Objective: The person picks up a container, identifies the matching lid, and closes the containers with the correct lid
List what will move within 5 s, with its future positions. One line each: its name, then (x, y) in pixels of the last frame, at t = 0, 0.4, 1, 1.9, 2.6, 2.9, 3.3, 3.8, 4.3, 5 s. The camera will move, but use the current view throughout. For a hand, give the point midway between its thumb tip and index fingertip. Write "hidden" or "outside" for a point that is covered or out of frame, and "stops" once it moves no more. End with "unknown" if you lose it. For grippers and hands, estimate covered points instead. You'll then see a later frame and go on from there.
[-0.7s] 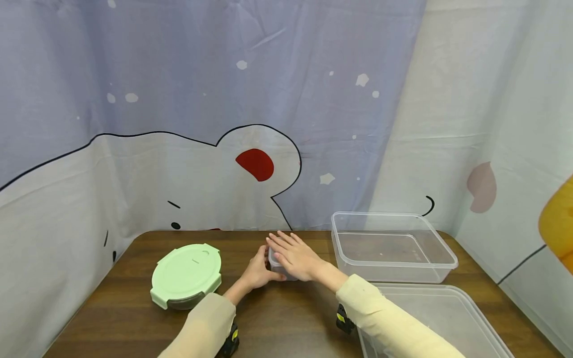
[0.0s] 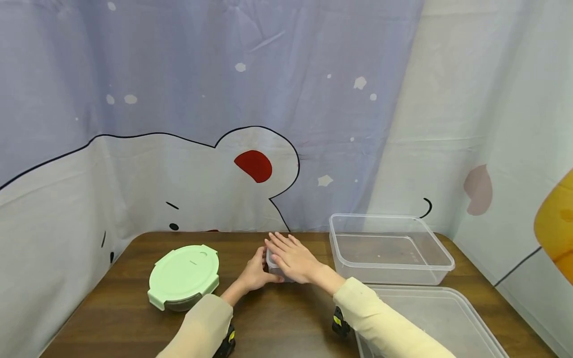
small clear square lidded container: (283, 262) (282, 261) (283, 260) (283, 262) (280, 263) (274, 264) (269, 264) (263, 265) stops
left hand: (277, 261) (277, 261) (277, 260) (277, 262) (274, 263) (269, 264) (263, 266) (257, 268) (252, 264) (264, 258)
right hand: (269, 248) (268, 249) (265, 256) (274, 246) (271, 249) (266, 250) (262, 251) (261, 254) (258, 255) (284, 241)

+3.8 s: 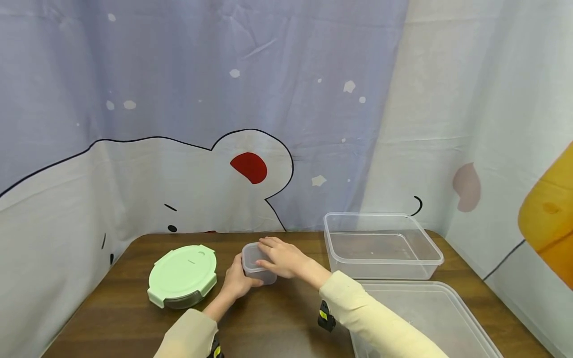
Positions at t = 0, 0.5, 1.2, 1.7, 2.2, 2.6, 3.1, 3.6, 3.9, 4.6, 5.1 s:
large clear rectangular container: (381, 248) (381, 248) (381, 248) (381, 248) (381, 248) (381, 248) (381, 248) (380, 248) (378, 249) (375, 254) (374, 259)
left hand: (253, 266) (249, 262) (260, 256) (288, 249) (306, 255) (316, 242) (327, 239) (331, 244) (329, 246) (325, 252) (323, 258)
right hand: (258, 252) (255, 254) (279, 239) (313, 243) (372, 236) (415, 229) (435, 234) (433, 242) (431, 245) (430, 248) (430, 253)

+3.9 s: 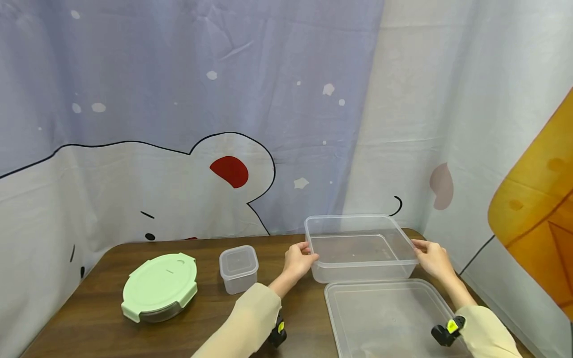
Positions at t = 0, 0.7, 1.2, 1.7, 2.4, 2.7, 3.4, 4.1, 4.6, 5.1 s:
large clear rectangular container: (361, 250) (357, 254) (357, 260) stops
large clear rectangular lid: (392, 322) (392, 322) (392, 322) (392, 322) (392, 322) (398, 340) (398, 339) (400, 337) (402, 330) (402, 307)
left hand: (313, 248) (309, 254) (306, 260) (307, 265) (320, 309) (324, 314) (324, 318) (324, 312) (325, 300) (326, 279)
right hand: (411, 243) (410, 246) (410, 251) (413, 254) (435, 287) (439, 300) (438, 306) unknown

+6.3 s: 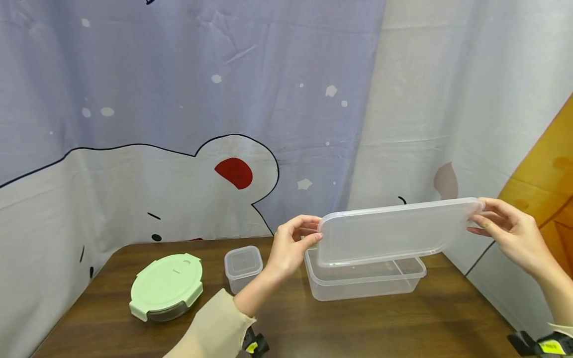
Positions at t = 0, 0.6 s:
large clear rectangular lid: (394, 233) (378, 218)
left hand: (322, 228) (313, 220)
right hand: (467, 213) (445, 215)

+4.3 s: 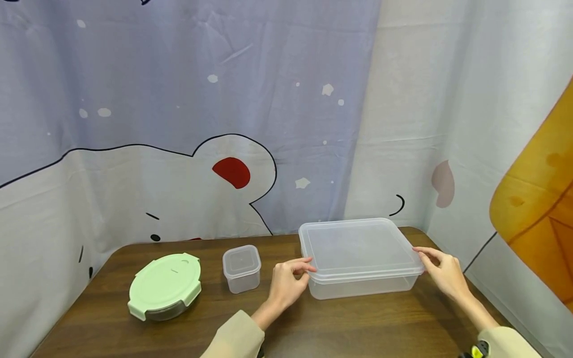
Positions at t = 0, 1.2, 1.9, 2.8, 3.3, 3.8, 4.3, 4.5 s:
large clear rectangular container: (361, 264) (361, 264) (357, 266) (354, 274) (354, 279) stops
large clear rectangular lid: (359, 247) (359, 248) (355, 251) (353, 258) (352, 263) stops
left hand: (309, 270) (309, 257) (303, 257) (297, 266) (296, 271) (293, 272) (290, 257) (293, 244)
right hand: (413, 250) (413, 249) (411, 254) (410, 264) (412, 268) (409, 268) (407, 250) (403, 240)

